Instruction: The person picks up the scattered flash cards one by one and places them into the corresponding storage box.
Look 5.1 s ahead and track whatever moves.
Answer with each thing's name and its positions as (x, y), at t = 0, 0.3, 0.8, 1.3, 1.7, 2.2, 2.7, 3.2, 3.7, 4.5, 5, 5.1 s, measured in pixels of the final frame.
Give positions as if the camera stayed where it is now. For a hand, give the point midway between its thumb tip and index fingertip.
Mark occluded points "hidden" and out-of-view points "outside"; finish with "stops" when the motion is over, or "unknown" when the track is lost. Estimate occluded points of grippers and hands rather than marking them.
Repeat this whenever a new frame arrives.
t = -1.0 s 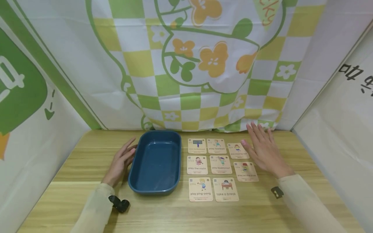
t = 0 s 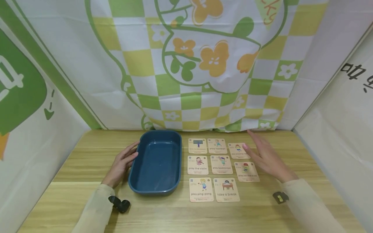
"play on the slide" flash card: (247, 172) (247, 172) (247, 172) (246, 171) (246, 171) (248, 170) (250, 170) (250, 166) (246, 159) (241, 157) stops
right hand: (239, 137) (240, 147) (242, 161) (244, 168) (243, 169) (247, 165) (252, 162) (253, 162) (251, 156) (245, 153) (242, 153) (242, 153)

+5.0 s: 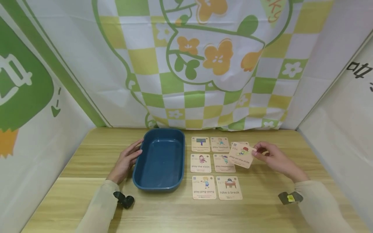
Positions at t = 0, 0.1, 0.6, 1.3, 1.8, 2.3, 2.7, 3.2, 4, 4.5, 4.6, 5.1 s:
"play on the slide" flash card: (242, 155) (241, 155) (237, 154) (215, 151) (199, 149) (190, 148) (180, 151) (173, 154) (171, 161) (164, 167) stops
right hand: (246, 152) (245, 151) (241, 151) (220, 148) (206, 145) (197, 145) (187, 147) (179, 148) (176, 156) (175, 157) (176, 157) (185, 155)

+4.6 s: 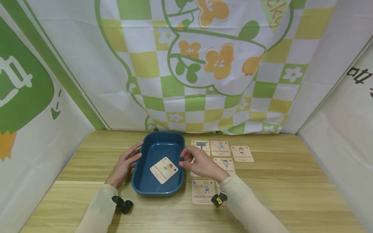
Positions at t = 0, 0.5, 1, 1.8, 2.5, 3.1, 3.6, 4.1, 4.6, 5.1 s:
right hand: (176, 160) (185, 159) (201, 159) (223, 156) (234, 153) (237, 152) (238, 152) (241, 152) (249, 150) (250, 151)

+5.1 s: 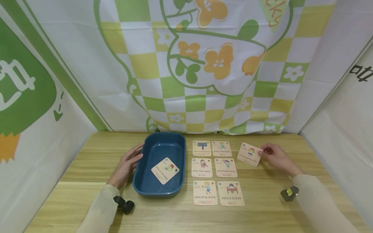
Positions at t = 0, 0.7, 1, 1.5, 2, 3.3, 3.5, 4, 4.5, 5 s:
"play skipping rope" flash card: (250, 155) (252, 149) (252, 147) (247, 147) (231, 147) (186, 151) (181, 152) (175, 156) (173, 162) (172, 166)
right hand: (252, 151) (254, 146) (256, 144) (251, 143) (236, 144) (191, 146) (186, 147) (180, 151) (179, 157) (177, 161)

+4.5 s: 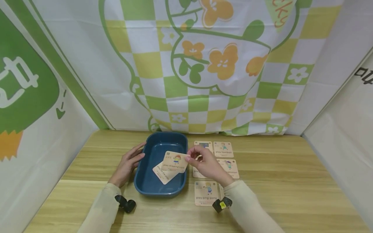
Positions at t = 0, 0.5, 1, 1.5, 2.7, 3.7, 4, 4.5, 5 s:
"play skipping rope" flash card: (175, 162) (173, 166) (164, 170) stops
right hand: (181, 157) (179, 161) (178, 162) (182, 161) (224, 161) (232, 175) (232, 183) (232, 192) (232, 191)

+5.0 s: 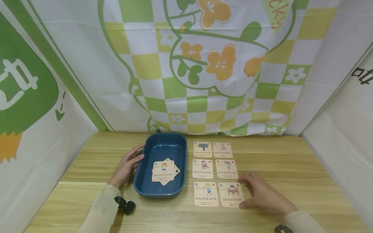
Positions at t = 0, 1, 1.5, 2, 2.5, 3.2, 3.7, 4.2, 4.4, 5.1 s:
"take a break" flash card: (232, 195) (232, 195) (233, 194) (233, 194) (233, 187) (235, 176) (236, 163) (228, 158) (222, 159) (194, 158)
right hand: (232, 191) (231, 193) (232, 190) (234, 186) (234, 180) (237, 171) (239, 159) (233, 156) (227, 156) (199, 155)

